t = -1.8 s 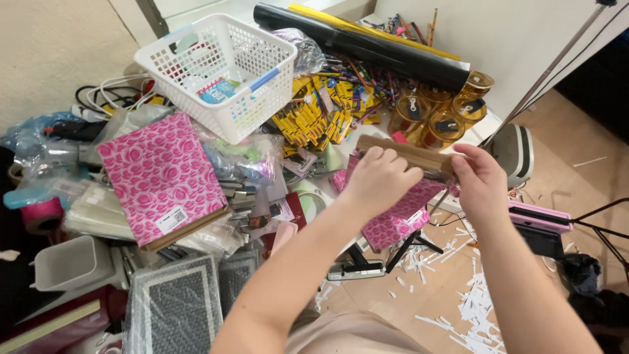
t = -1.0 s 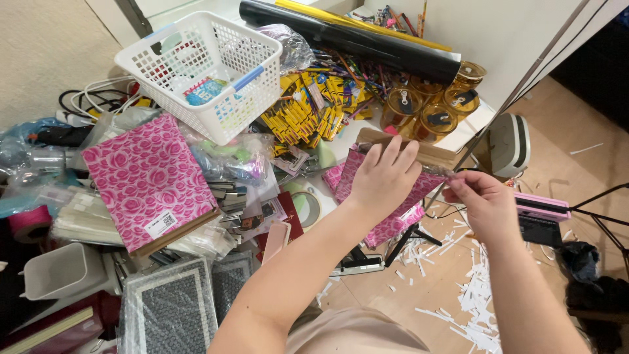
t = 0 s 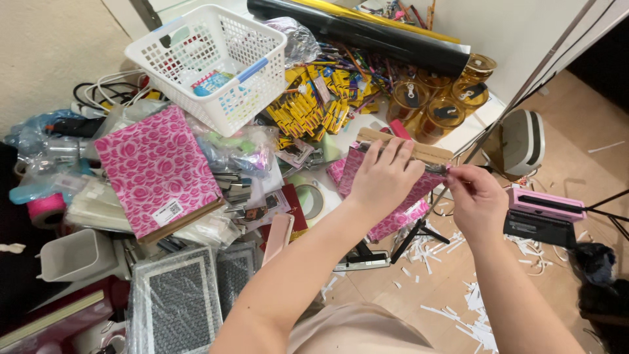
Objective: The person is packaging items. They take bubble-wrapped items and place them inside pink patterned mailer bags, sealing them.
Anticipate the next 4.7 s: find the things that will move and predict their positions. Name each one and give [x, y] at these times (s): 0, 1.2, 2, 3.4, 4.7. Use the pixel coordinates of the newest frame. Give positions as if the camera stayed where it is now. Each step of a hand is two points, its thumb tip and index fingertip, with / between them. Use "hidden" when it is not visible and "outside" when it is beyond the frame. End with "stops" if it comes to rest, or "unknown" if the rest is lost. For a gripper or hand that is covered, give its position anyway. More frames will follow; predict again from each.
pink rose-patterned mailer: [413, 189] [410, 183] [392, 191] [394, 189] [405, 202]
left hand: [418, 165]/[411, 168] [414, 167]/[408, 170] [389, 156]/[399, 148] [382, 160]/[387, 148] [346, 208]/[344, 201]
right hand: [451, 177]/[455, 171] [437, 177]/[436, 170] [433, 172]/[430, 168] [429, 175]/[432, 165] [482, 182]/[463, 175]

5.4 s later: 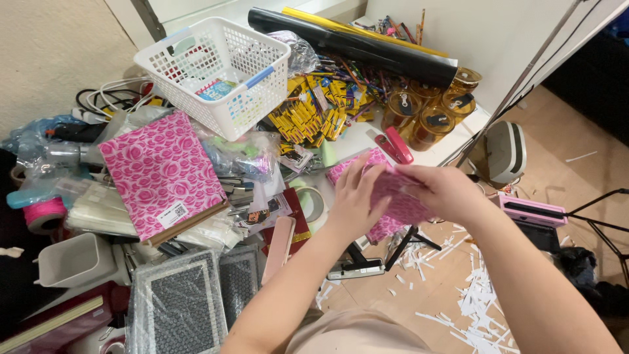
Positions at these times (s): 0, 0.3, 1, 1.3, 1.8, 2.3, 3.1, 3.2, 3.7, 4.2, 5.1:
left hand: [386, 199]/[383, 167] [386, 183]/[383, 165] [389, 179]/[367, 166] [387, 176]/[366, 163] [389, 175]/[369, 157] [387, 176]/[372, 161] [380, 171]/[368, 159] [380, 171]/[368, 160] [382, 153]/[373, 155] [385, 159]/[384, 148] [384, 167]/[382, 163]
right hand: [406, 189]/[399, 167] [413, 185]/[412, 175] [424, 171]/[418, 176] [426, 176]/[422, 163] [425, 179]/[420, 166] [434, 165]/[426, 158] [465, 188]/[459, 169] [459, 185]/[457, 171] [455, 185]/[451, 178] [453, 180]/[450, 175] [442, 183]/[438, 177]

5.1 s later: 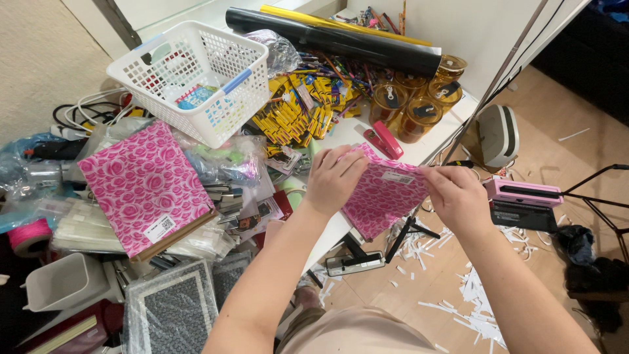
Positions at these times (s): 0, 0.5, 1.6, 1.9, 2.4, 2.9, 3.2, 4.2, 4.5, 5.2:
pink rose-patterned mailer: [385, 192] [390, 194] [367, 192] [369, 189] [363, 193] stops
pink rose-patterned mailer: [147, 189] [147, 189] [147, 189] [147, 189] [147, 189] [147, 189] [147, 189] [156, 188] [108, 164] [201, 192]
bubble-wrapped picture frame: [173, 314] [173, 314] [173, 314] [173, 314] [173, 314] [171, 331] [141, 341] [303, 309] [319, 300] [334, 295]
left hand: [368, 164]/[366, 160] [391, 165]/[386, 164] [373, 243]/[358, 215] [372, 226]/[360, 212] [364, 254]/[348, 226] [224, 309]/[184, 296] [186, 328]/[168, 302] [146, 234]/[123, 217] [68, 217]/[82, 212] [145, 245]/[149, 220]
right hand: [428, 176]/[423, 170] [427, 185]/[427, 166] [406, 226]/[404, 218] [414, 223]/[412, 214] [429, 254]/[422, 248] [416, 252]/[408, 246] [297, 295]/[288, 296] [351, 320]/[343, 303] [367, 318]/[358, 303] [387, 298]/[369, 290]

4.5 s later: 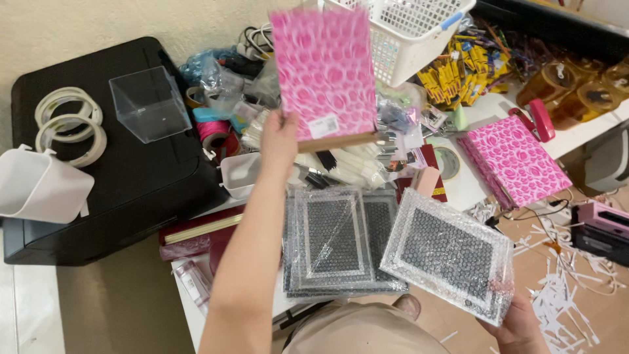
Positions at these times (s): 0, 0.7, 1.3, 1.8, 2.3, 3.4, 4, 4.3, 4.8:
pink rose-patterned mailer: [324, 77] [424, 113] [498, 122] [554, 124] [565, 120] [521, 129] [543, 111] [534, 115] [552, 117]
bubble-wrapped picture frame: [447, 255] [470, 252] [540, 269] [583, 237] [610, 223] [569, 194] [577, 238] [570, 244] [570, 241]
left hand: [295, 113]/[295, 114] [379, 145]/[381, 126] [500, 178]/[495, 146] [566, 183]/[554, 155] [573, 203]/[576, 167] [559, 158]/[528, 148] [540, 183]/[537, 163] [539, 181]/[531, 161] [539, 188]/[537, 164]
right hand: [491, 284]/[478, 269] [521, 269]/[499, 259] [585, 289]/[574, 283] [623, 265]/[610, 255] outside [595, 231]/[582, 227] [623, 266]/[604, 260] [613, 269]/[605, 268] [614, 264]/[606, 262]

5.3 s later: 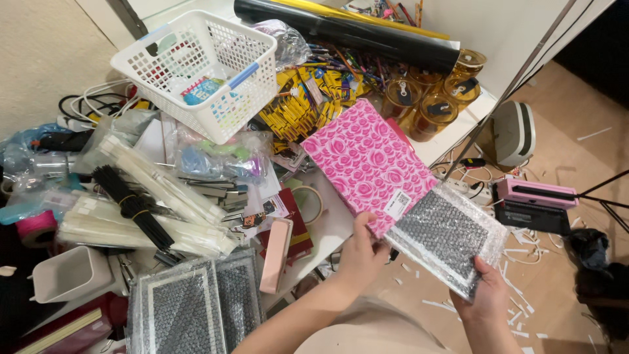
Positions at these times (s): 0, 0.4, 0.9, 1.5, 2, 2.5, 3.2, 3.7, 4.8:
pink rose-patterned mailer: [370, 165] [371, 179] [424, 188] [390, 193] [376, 182] [368, 173] [370, 173] [368, 184] [405, 185]
bubble-wrapped picture frame: [446, 236] [440, 237] [510, 180] [389, 145] [376, 152] [363, 164] [367, 168] hidden hidden
left hand: [385, 244]/[374, 219] [399, 256]/[391, 227] [410, 200]/[401, 152] [367, 178]/[355, 151] [359, 178]/[346, 163] [357, 177]/[351, 156] [350, 172]/[344, 169] [374, 154]/[377, 150] [394, 171]/[395, 160]
right hand: [474, 260]/[477, 254] [456, 248]/[459, 253] [549, 197]/[567, 206] [419, 154]/[411, 145] [397, 163]/[397, 154] [383, 177]/[384, 167] [393, 179]/[386, 173] [390, 181]/[388, 171] [449, 167]/[443, 163]

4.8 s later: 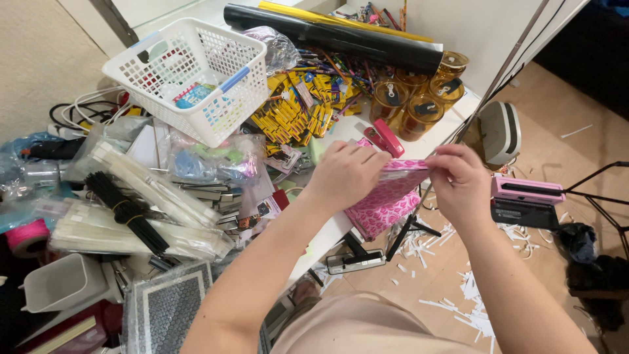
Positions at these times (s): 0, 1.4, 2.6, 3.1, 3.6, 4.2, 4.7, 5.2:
pink rose-patterned mailer: [393, 183] [384, 187] [397, 176] [393, 185] [401, 180] [374, 176] [383, 180] [386, 178]
left hand: [382, 170]/[383, 159] [367, 173]/[363, 159] [380, 165]/[384, 152] [408, 206]/[401, 204] [379, 182]/[347, 140] [399, 190]/[330, 141] [393, 177]/[336, 135] [394, 172]/[340, 132]
right hand: [435, 164]/[429, 161] [418, 172]/[421, 160] [410, 184]/[424, 155] [440, 189]/[405, 203] [423, 206]/[421, 195] [392, 207]/[392, 204] [413, 192]/[409, 175] [408, 182]/[405, 173]

